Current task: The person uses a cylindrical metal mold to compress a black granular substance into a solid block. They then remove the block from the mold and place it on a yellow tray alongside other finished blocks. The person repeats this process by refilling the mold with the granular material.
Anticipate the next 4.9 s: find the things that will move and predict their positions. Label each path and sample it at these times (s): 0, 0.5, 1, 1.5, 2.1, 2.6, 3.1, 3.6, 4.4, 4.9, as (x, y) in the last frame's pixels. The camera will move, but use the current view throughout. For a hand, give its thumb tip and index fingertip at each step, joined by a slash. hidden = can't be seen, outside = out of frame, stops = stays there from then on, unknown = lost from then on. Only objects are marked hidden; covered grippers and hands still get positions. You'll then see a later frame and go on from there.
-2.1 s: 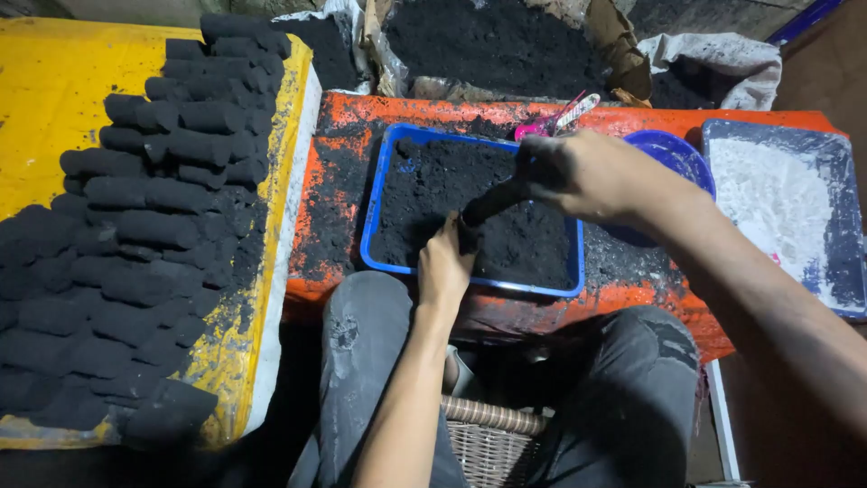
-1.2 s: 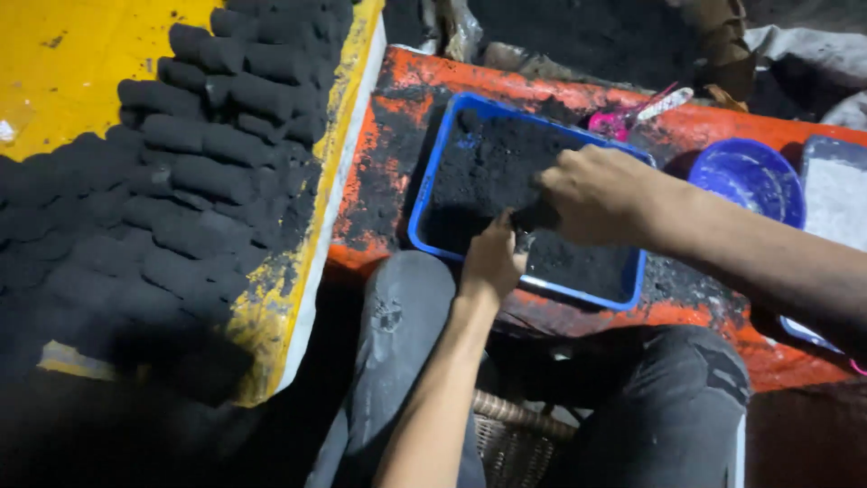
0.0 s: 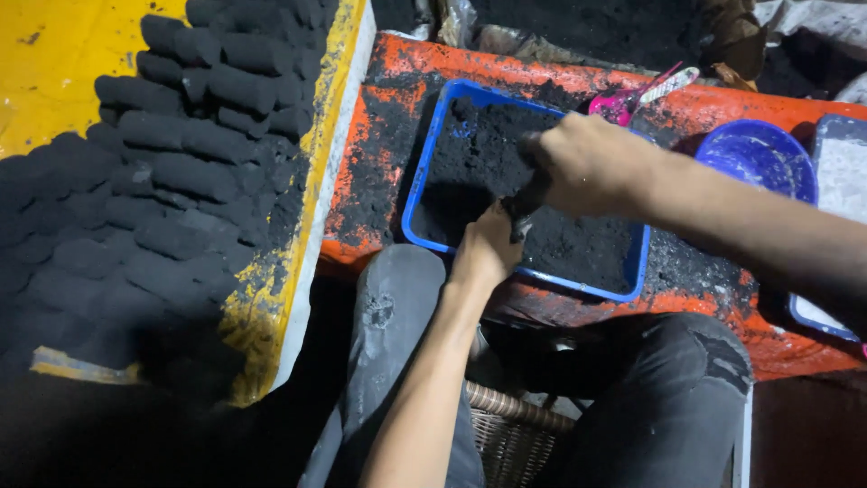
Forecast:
cylindrical metal mold: (518, 225) (521, 227) (552, 209) (547, 220) (525, 214) (534, 219) (539, 223) (539, 225) (612, 225) (616, 217)
black plunger rod: (534, 190) (554, 194) (632, 245) (581, 296) (580, 302) (583, 303) (589, 304) (589, 304) (624, 287) (628, 276)
black cylindrical briquette: hidden hidden hidden hidden hidden (525, 174) (531, 173) (530, 175) (556, 178) (538, 164)
left hand: (513, 232)/(508, 212) (525, 243)/(515, 203) (530, 190)/(510, 179) (589, 186)/(530, 197) (551, 202)/(539, 205) (557, 208)/(547, 210) (560, 212)/(548, 215) (563, 213)/(553, 217) (584, 196)/(533, 170) (544, 180)/(533, 142)
right hand: (542, 186)/(556, 176) (569, 159)/(585, 152) (682, 236)/(670, 245) (585, 321)/(594, 306) (579, 318)/(591, 299) (579, 311)/(593, 294) (582, 301)/(598, 289) (584, 302)/(601, 285) (631, 280)/(637, 269) (632, 268)/(635, 262)

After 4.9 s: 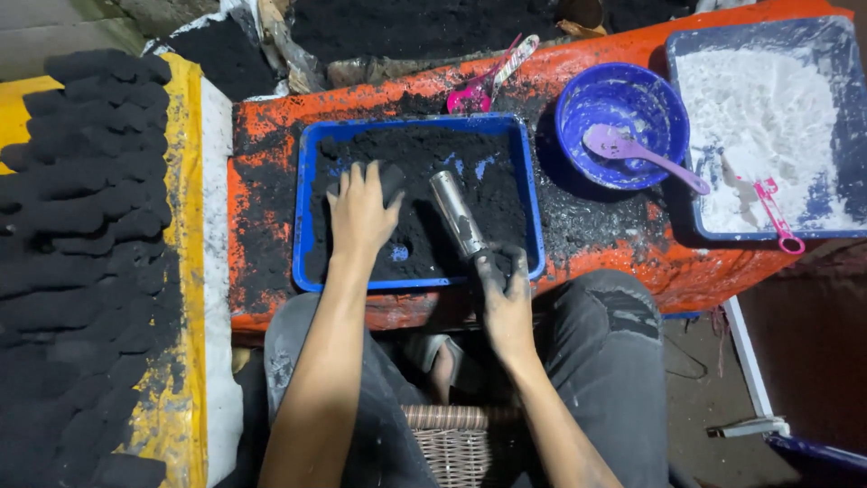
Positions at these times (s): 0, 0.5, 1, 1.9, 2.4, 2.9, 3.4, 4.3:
cylindrical metal mold: (457, 214) (455, 215) (451, 223) (454, 243) (457, 248) (450, 252) (447, 251) (453, 234)
black plunger rod: (488, 266) (489, 268) (485, 272) (496, 285) (501, 286) (495, 286) (491, 284) (493, 273)
black cylindrical briquette: (389, 183) (368, 173) (293, 187) outside outside outside outside hidden
left hand: (400, 196)/(376, 165) (382, 177)/(361, 164) (306, 163)/(294, 158) outside outside (61, 368)/outside (58, 372)/outside (185, 218)/(199, 197)
right hand: (485, 258)/(494, 249) (484, 260)/(495, 248) (480, 264)/(492, 254) (490, 275)/(494, 268) (490, 278)/(497, 273) (487, 279)/(490, 275) (482, 277)/(487, 273) (484, 271)/(494, 257)

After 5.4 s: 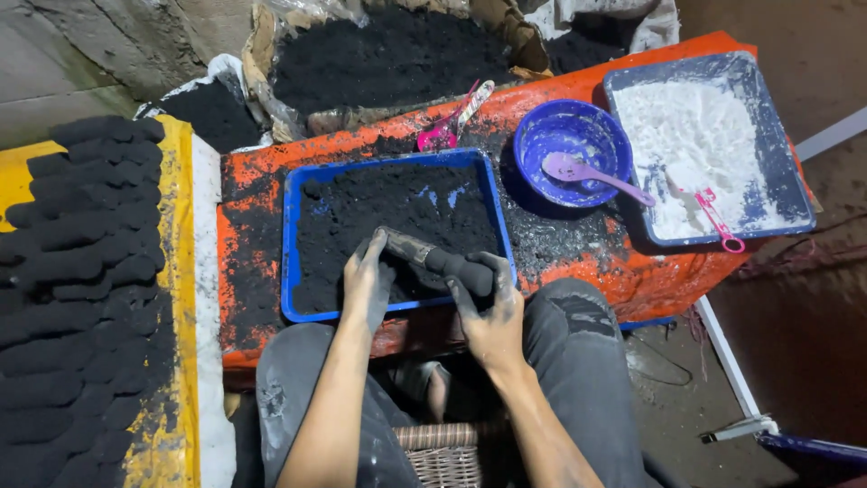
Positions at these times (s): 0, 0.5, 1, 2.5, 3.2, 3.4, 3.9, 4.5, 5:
cylindrical metal mold: (404, 247) (407, 248) (410, 250) (438, 242) (413, 253) (403, 261) (391, 260) (384, 257) (373, 254)
black plunger rod: (457, 267) (467, 266) (473, 262) (505, 250) (472, 261) (466, 265) (466, 262) (464, 258) (459, 261)
left hand: (387, 226)/(383, 230) (390, 227)/(397, 232) (392, 228)/(400, 239) (372, 238)/(376, 243) (398, 274)/(407, 230) (392, 270)/(400, 236) (379, 265)/(381, 240) (372, 262)/(377, 237) (360, 254)/(368, 232)
right hand: (446, 283)/(472, 255) (462, 276)/(484, 255) (473, 273)/(497, 252) (520, 253)/(535, 250) (487, 267)/(504, 262) (476, 273)/(490, 255) (502, 258)/(510, 252) (510, 256)/(517, 253) (509, 250)/(512, 268)

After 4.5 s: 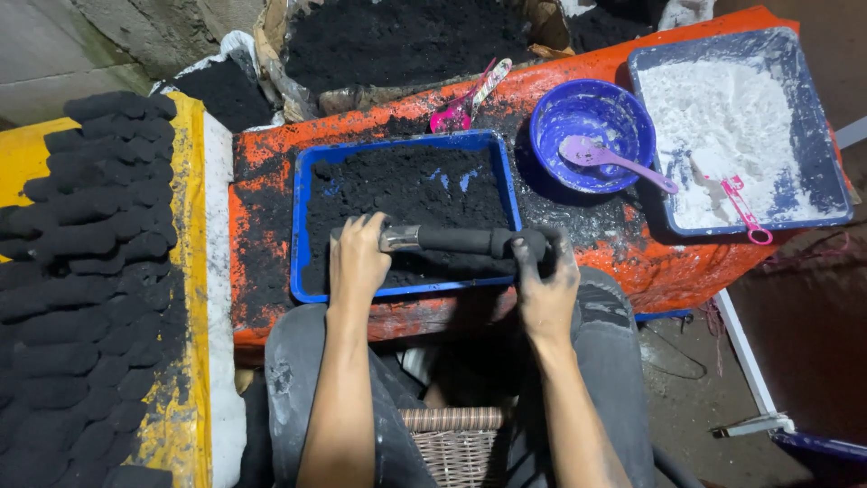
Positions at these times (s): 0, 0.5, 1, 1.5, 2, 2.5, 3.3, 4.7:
cylindrical metal mold: (394, 239) (383, 236) (382, 244) (386, 242) (371, 218) (357, 175) stops
black plunger rod: (474, 241) (470, 243) (459, 242) (460, 242) (540, 232) (456, 180) (433, 155) (433, 155)
left hand: (381, 243)/(386, 218) (369, 235)/(378, 212) (368, 260)/(385, 244) (369, 255)/(383, 231) (338, 231)/(351, 205) (365, 212)/(332, 178) (392, 215)/(377, 187) (370, 218)/(370, 203)
right hand: (521, 240)/(529, 237) (522, 233)/(524, 253) (511, 248)/(516, 229) (522, 237)/(522, 231) (581, 202)/(569, 215) (479, 215)/(494, 182) (418, 216)/(416, 176) (429, 194)/(421, 180)

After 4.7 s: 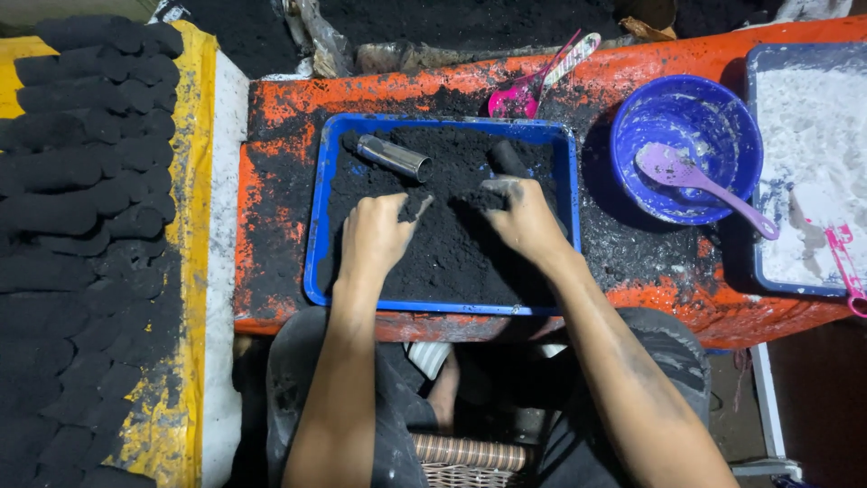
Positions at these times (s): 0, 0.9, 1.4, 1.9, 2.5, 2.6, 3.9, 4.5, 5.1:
left hand: (409, 225)/(410, 204) (409, 197)/(399, 177) (371, 235)/(362, 189) (367, 240)/(367, 224) (372, 205)/(359, 213) (368, 204)/(357, 205) (421, 207)/(416, 208) (399, 204)/(398, 192) (411, 250)/(409, 227)
right hand: (485, 205)/(476, 186) (452, 219)/(456, 171) (462, 224)/(460, 176) (465, 228)/(462, 179) (450, 293)/(431, 281) (447, 291)/(436, 279) (458, 218)/(451, 184) (473, 254)/(455, 229) (458, 227)/(459, 178)

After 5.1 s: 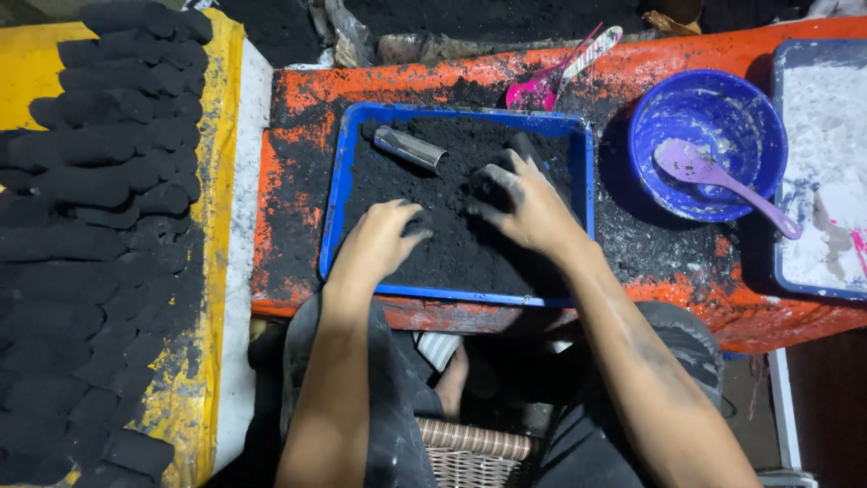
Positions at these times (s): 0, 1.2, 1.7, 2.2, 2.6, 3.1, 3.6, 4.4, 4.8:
left hand: (424, 235)/(423, 213) (431, 211)/(424, 197) (393, 195)/(375, 168) (407, 252)/(374, 219) (421, 211)/(411, 194) (448, 208)/(402, 182) (460, 209)/(453, 190) (437, 192)/(436, 186) (436, 178)/(432, 173)
right hand: (471, 214)/(475, 166) (489, 186)/(493, 158) (452, 240)/(437, 209) (473, 215)/(470, 178) (474, 206)/(470, 174) (439, 272)/(454, 163) (471, 207)/(474, 167) (492, 196)/(491, 159) (472, 193)/(495, 146)

